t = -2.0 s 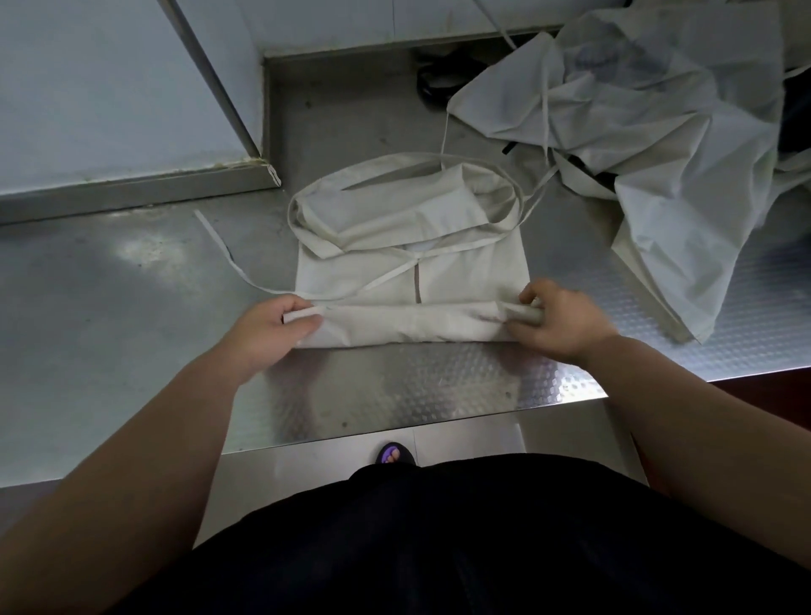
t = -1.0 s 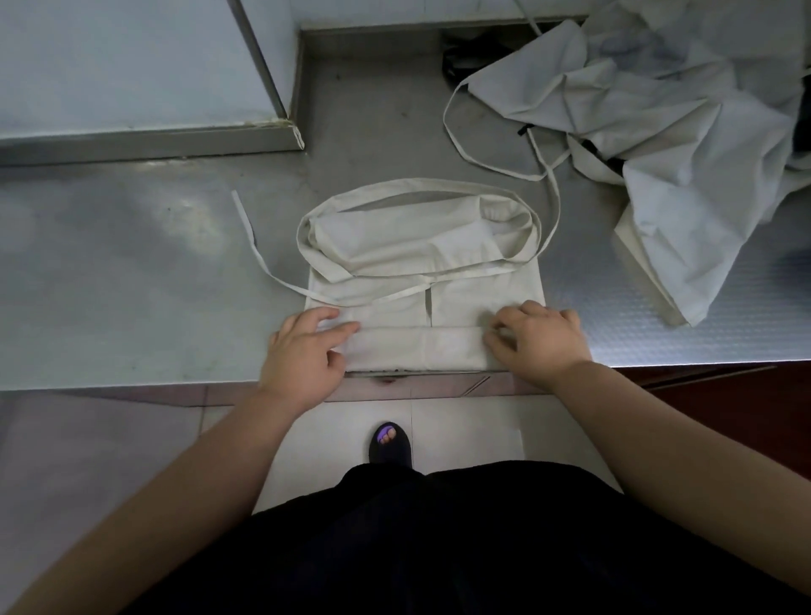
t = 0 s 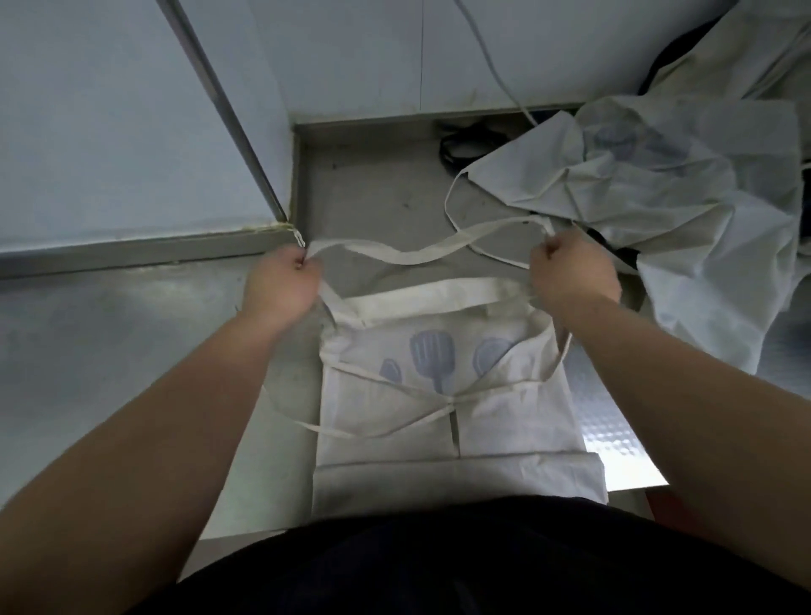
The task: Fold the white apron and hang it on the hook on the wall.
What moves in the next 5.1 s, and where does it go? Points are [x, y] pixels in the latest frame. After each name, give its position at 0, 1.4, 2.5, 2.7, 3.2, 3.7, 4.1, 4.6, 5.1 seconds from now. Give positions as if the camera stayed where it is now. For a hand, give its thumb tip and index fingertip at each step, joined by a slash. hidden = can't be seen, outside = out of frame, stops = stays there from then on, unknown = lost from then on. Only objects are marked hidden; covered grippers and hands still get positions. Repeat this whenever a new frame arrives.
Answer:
white apron with utensil print: [446, 387] [445, 356] [438, 344] [437, 345] [438, 344] [439, 355] [444, 360] [444, 362] [446, 374]
left hand: [315, 253]/[316, 274] [333, 283]/[320, 263] [336, 250]/[327, 246] [340, 251]/[340, 242] [352, 264]/[340, 229] [374, 335]/[367, 315] [385, 412]/[391, 399] [318, 389]/[319, 379] [416, 532]/[398, 450]
right hand: [545, 241]/[545, 254] [365, 346]/[376, 366] [363, 340]/[382, 346] [367, 346]/[389, 353] [376, 354]/[395, 349] [452, 346]/[468, 360] [507, 397]/[494, 362] [592, 414]/[569, 394] [492, 486]/[488, 461]

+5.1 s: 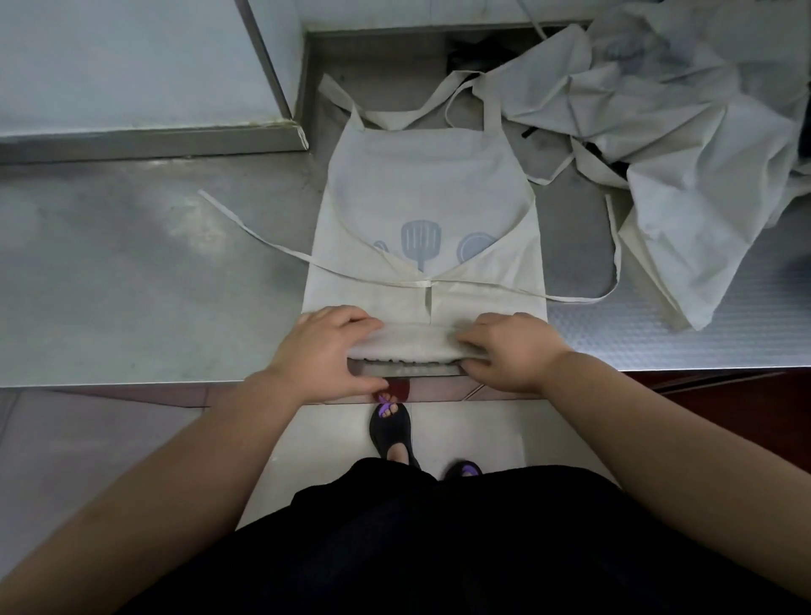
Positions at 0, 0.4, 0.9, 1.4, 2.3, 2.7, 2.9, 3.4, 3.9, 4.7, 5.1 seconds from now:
white apron with utensil print: [427, 254] [423, 238] [420, 234] [419, 223] [415, 241] [413, 237] [413, 238] [419, 227] [418, 225] [416, 228] [417, 216]
left hand: [386, 381]/[380, 326] [355, 277]/[343, 288] [361, 301]/[371, 296] [351, 256]/[362, 246] [350, 252]/[361, 243] [383, 311]/[377, 242] [380, 310]/[377, 242] [362, 224]/[359, 224] [375, 262]/[381, 220] [368, 243]/[376, 209] [368, 195]/[356, 177]
right hand: [461, 357]/[461, 341] [493, 290]/[475, 279] [466, 321]/[479, 315] [490, 280]/[483, 271] [482, 246]/[480, 241] [445, 287]/[457, 249] [445, 291]/[457, 247] [476, 235]/[482, 221] [449, 259]/[478, 231] [449, 247]/[477, 240] [475, 231]/[467, 205]

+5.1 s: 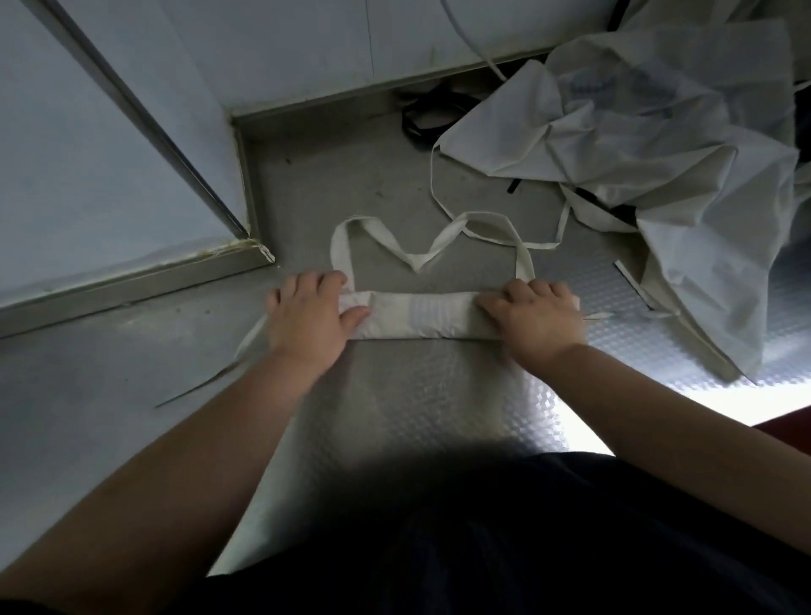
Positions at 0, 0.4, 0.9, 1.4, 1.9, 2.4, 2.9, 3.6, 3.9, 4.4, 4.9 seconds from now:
white apron with utensil print: [424, 316] [429, 316] [459, 320] [485, 320] [471, 313] [476, 318] [477, 316] [471, 320] [474, 320] stops
left hand: [362, 304]/[341, 283] [356, 303]/[310, 333] [389, 319]/[384, 291] [415, 324]/[433, 293] [457, 324]/[449, 307] [465, 307]/[463, 306] [482, 306]/[482, 308] [466, 306]/[474, 293] [463, 311]/[473, 297] [462, 305]/[470, 295] [435, 305]/[440, 307]
right hand: [496, 322]/[476, 290] [464, 319]/[479, 299] [481, 324]/[499, 295] [532, 298]/[556, 321] [499, 313]/[492, 281] [477, 311]/[479, 322] [477, 302]/[492, 329] [470, 301]/[491, 333] [473, 305]/[473, 312] [499, 306]/[544, 302] [527, 317]/[519, 327]

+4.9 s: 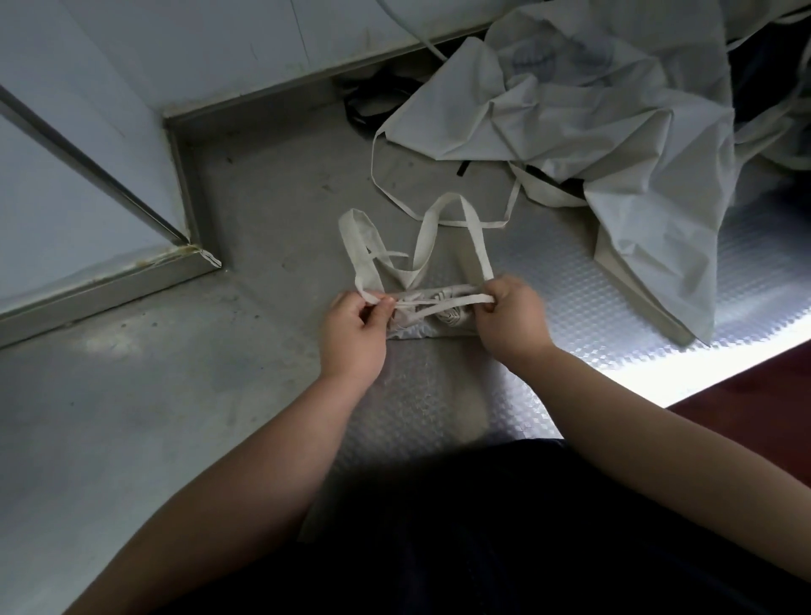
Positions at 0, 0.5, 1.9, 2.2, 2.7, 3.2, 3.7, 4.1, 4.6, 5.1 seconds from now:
white apron with utensil print: [433, 312] [429, 316] [424, 319] [420, 304] [404, 274] [462, 291] [459, 313] [452, 317] [447, 336] [441, 342]
left hand: [388, 296]/[393, 298] [362, 304]/[353, 318] [387, 358]/[371, 333] [364, 300]/[364, 286] [388, 274]/[363, 263] [459, 299]/[439, 322] [433, 326]/[424, 337] [441, 320]/[410, 308] [420, 331]/[433, 326] [422, 354]/[436, 332]
right hand: [482, 300]/[475, 311] [494, 299]/[504, 307] [465, 334]/[473, 327] [447, 347]/[453, 300] [441, 257]/[440, 255] [462, 282]/[477, 297] [475, 283]/[488, 285] [457, 298]/[460, 272] [482, 311]/[469, 322] [447, 307]/[456, 328]

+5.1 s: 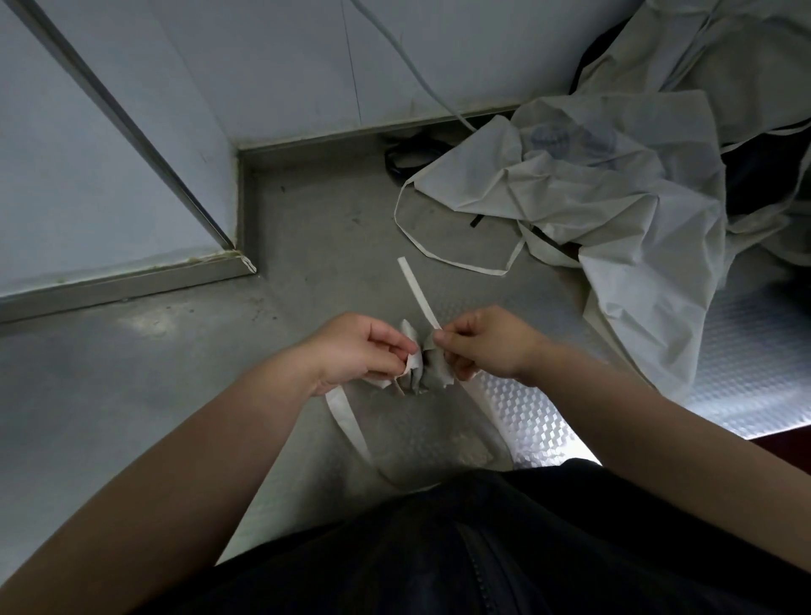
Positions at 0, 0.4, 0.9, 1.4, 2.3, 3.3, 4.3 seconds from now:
white apron with utensil print: [422, 363] [411, 359] [412, 364] [413, 363] [410, 356] [419, 341] [418, 355]
left hand: [403, 370]/[418, 353] [405, 338]/[406, 337] [417, 345]/[418, 340] [423, 348]/[418, 349] [410, 331]/[411, 332] [394, 308]/[402, 317] [416, 334]/[403, 321]
right hand: [431, 333]/[438, 354] [422, 339]/[437, 367] [418, 345]/[422, 360] [421, 328]/[429, 342] [418, 335]/[420, 331] [445, 301]/[448, 330] [419, 322]/[428, 337]

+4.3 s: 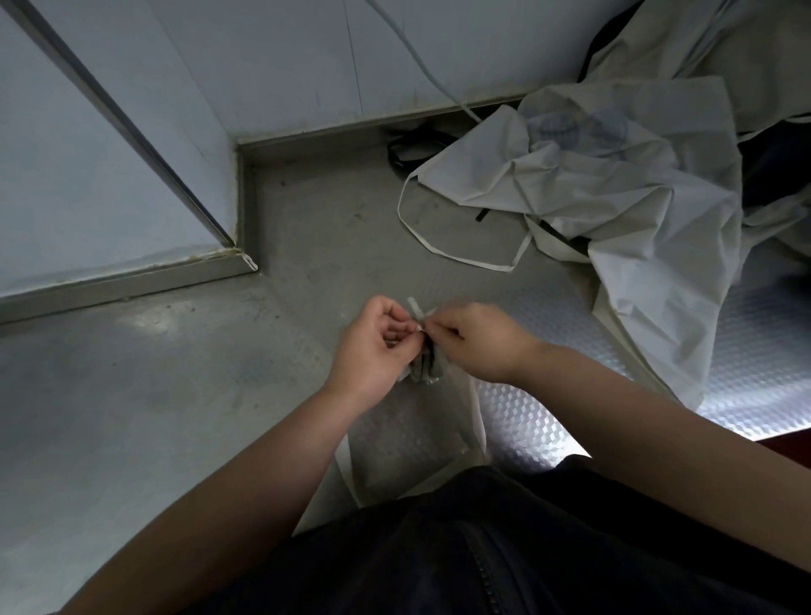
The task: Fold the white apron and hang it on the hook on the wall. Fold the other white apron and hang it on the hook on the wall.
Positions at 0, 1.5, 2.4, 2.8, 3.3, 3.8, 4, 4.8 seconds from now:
white apron with utensil print: [424, 355] [413, 337] [161, 111] outside hidden hidden hidden hidden
left hand: [422, 333]/[408, 320] [418, 360]/[402, 291] [30, 47]/[10, 50] unknown
right hand: [426, 321]/[434, 336] [422, 320]/[423, 334] outside/[226, 31] unknown

